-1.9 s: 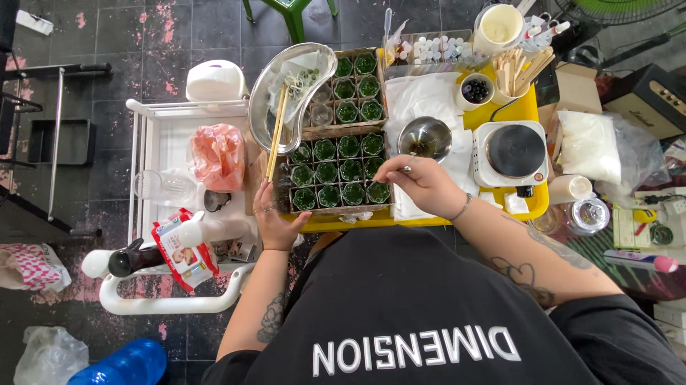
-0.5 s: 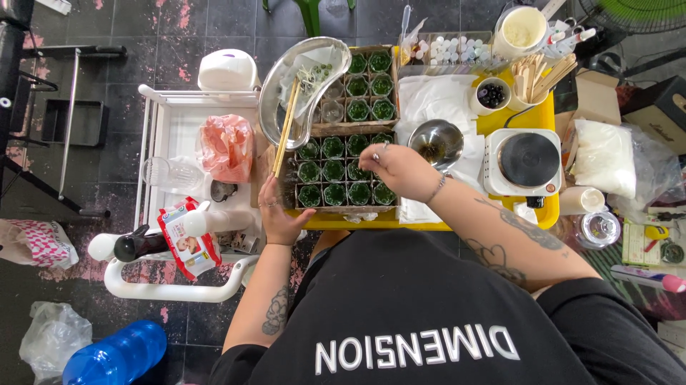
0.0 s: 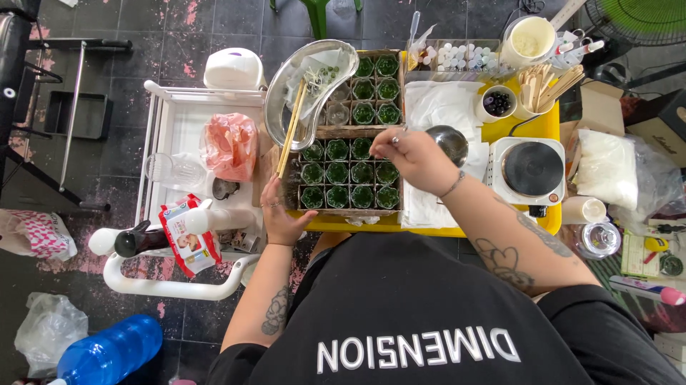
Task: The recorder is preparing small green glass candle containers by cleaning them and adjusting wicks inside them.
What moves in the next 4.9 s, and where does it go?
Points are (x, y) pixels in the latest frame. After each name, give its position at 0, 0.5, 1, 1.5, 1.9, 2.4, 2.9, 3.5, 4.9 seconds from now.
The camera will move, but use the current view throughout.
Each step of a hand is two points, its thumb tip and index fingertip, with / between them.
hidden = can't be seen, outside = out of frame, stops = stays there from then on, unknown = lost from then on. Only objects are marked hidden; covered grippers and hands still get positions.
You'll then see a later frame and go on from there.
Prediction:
thin metal wick tool: (374, 160) (357, 145) (364, 148) (360, 156) (354, 147) (335, 148) (331, 152) (333, 143) (331, 167)
right hand: (379, 150)/(376, 150) (360, 139)/(356, 138) (366, 141)/(365, 142) (363, 154)/(362, 155) (359, 141)/(357, 142) (337, 142)/(336, 141) (333, 151)/(332, 150) (334, 136)/(335, 137) (333, 163)/(332, 162)

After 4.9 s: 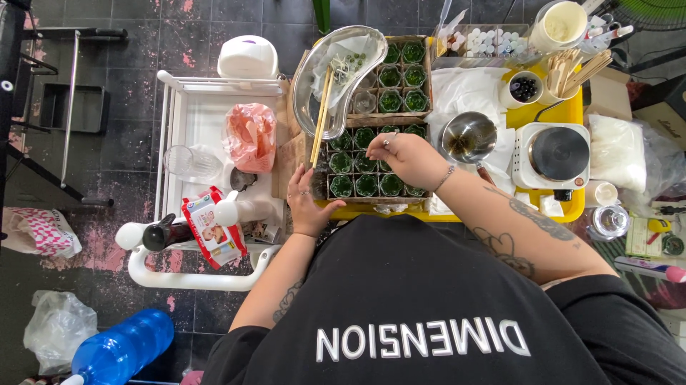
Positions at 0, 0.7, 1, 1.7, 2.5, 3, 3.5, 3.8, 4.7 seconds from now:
thin metal wick tool: (371, 158) (371, 185) (370, 185) (370, 184) (340, 193) (335, 189) (339, 188) (346, 166) (328, 147)
right hand: (374, 154)/(371, 153) (378, 182)/(371, 180) (375, 183)/(370, 182) (375, 179)/(371, 180) (343, 196)/(340, 196) (340, 189)/(336, 188) (345, 188)/(340, 190) (353, 160)/(349, 163) (337, 149)/(329, 145)

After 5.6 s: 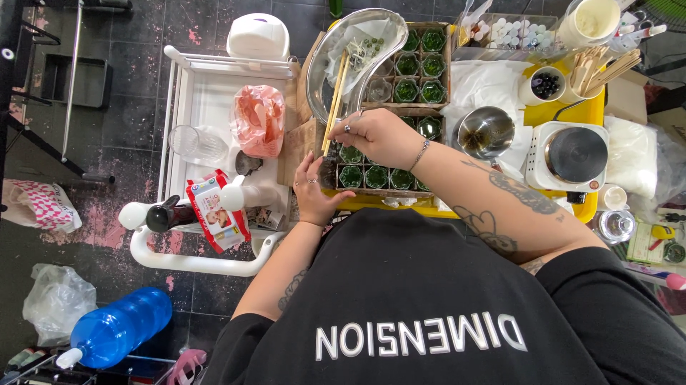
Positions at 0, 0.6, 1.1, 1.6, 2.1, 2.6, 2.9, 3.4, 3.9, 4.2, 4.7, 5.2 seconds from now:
thin metal wick tool: (333, 137) (333, 131) (331, 132) (329, 149) (333, 152) (353, 157) (355, 151) (355, 148) (354, 142) (352, 147) (370, 126) (357, 136)
right hand: (341, 141)/(331, 136) (339, 134)/(331, 128) (337, 134)/(330, 132) (335, 149)/(330, 148) (342, 152)/(334, 151) (360, 157)/(354, 157) (362, 151)/(355, 151) (361, 146)/(356, 145) (363, 139)/(355, 140) (360, 147)/(353, 144) (380, 120)/(372, 120) (365, 135)/(357, 133)

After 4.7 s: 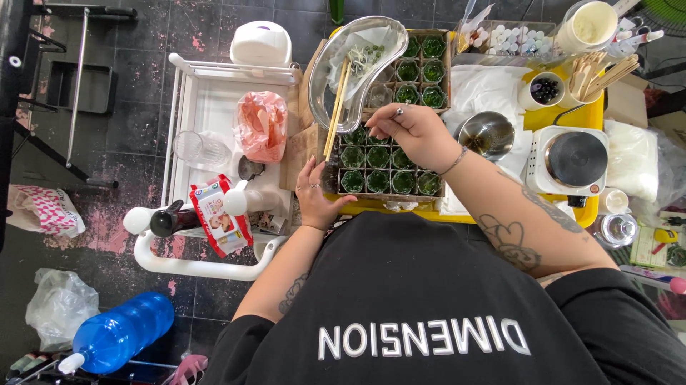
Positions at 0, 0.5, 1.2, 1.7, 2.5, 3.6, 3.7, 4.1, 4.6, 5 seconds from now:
thin metal wick tool: (371, 130) (358, 141) (371, 138) (391, 159) (482, 182) (458, 170) stops
left hand: (356, 197)/(320, 163) (357, 197)/(320, 162) (356, 196)/(320, 162) (357, 196)/(321, 163) (354, 196)/(322, 162) (349, 199)/(319, 162) (335, 192)/(314, 161) (284, 86)/(274, 76) (302, 66)/(301, 69) (302, 68)/(302, 70)
right hand: (381, 124)/(373, 124) (366, 140)/(358, 137) (378, 136)/(372, 134) (403, 165)/(394, 162) (483, 218)/(474, 203) (445, 216)/(447, 202) (447, 218)/(447, 205) (469, 226)/(472, 216) (504, 188)/(515, 182) (489, 198)/(489, 215)

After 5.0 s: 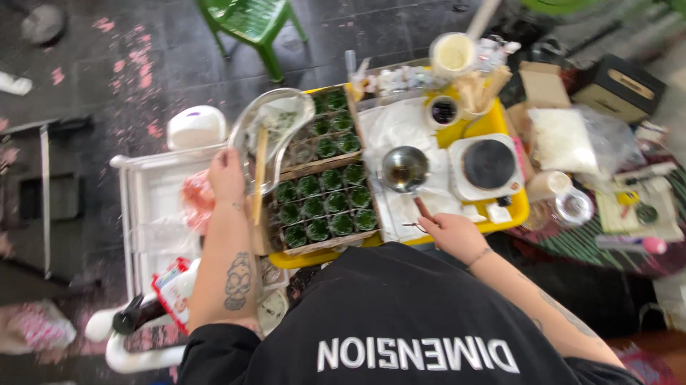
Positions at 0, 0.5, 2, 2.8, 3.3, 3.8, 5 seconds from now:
pink plastic tissue pack: (199, 201) (199, 201) (220, 197) (214, 196) (205, 204) (216, 210) (196, 220)
white paper tissue: hidden hidden hidden hidden hidden (231, 198) (217, 194)
left hand: (231, 149)/(234, 149) (232, 224)/(227, 220) (221, 203)/(226, 205) (218, 198)/(221, 202) (220, 199)/(211, 197) (227, 197)/(229, 198) (209, 205)/(209, 204)
right hand: (420, 221)/(430, 235) (409, 215)/(434, 232) (364, 262)/(369, 258) (369, 263)/(374, 259) (375, 261)/(380, 256) stops

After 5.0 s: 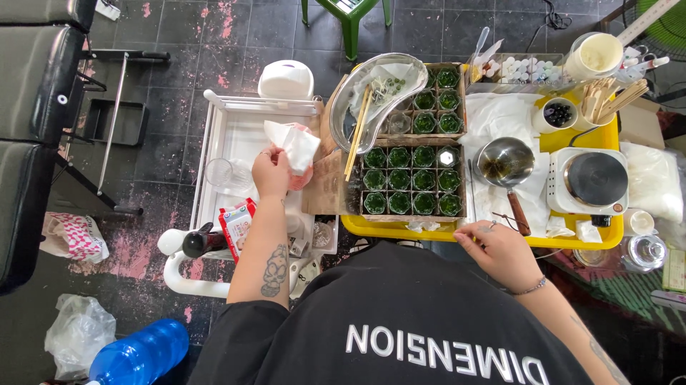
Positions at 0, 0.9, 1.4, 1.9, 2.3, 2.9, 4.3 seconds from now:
pair of wooden chopsticks: (357, 133) (357, 133) (357, 133) (357, 133) (357, 133) (357, 133) (416, 120)
pink plastic tissue pack: (298, 166) (298, 166) (298, 166) (294, 156) (292, 151) (293, 143) (341, 142)
white paper tissue: (294, 144) (276, 139) (348, 148) (415, 149) (493, 220) (539, 229) (528, 138)
white paper tissue: hidden hidden hidden (286, 145) (278, 147) hidden (335, 152)
left hand: (284, 153)/(283, 153) (276, 146)/(266, 145) (349, 178)/(333, 169) (274, 161)/(267, 161) (282, 151)/(281, 152) (293, 144)/(285, 138) (412, 143)/(413, 135)
right hand: (460, 239)/(460, 236) (456, 230)/(455, 227) (356, 183)/(355, 157) (463, 137)/(454, 119) (533, 177)/(516, 173) (552, 251)/(581, 214) (541, 163)/(529, 161)

